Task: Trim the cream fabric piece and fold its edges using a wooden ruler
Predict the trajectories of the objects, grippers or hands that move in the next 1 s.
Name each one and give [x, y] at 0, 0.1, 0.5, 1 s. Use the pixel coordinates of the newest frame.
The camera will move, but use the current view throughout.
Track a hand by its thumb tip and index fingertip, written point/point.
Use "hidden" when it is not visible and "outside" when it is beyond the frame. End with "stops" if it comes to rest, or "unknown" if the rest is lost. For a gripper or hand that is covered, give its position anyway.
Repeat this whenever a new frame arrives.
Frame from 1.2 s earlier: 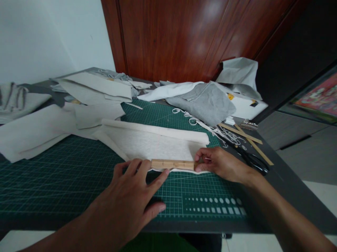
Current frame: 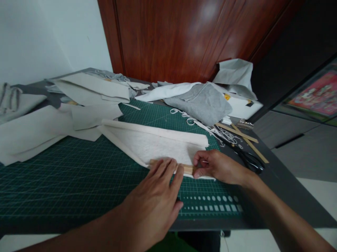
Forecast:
wooden ruler: [182, 169] [181, 168] [181, 165] [180, 161]
left hand: [181, 203]/[184, 171] [193, 210]/[190, 170] [200, 206]/[192, 167] [197, 192]/[191, 163]
right hand: [192, 177]/[196, 170] [192, 174]/[196, 170] [186, 154]/[193, 155] [184, 150]/[189, 148]

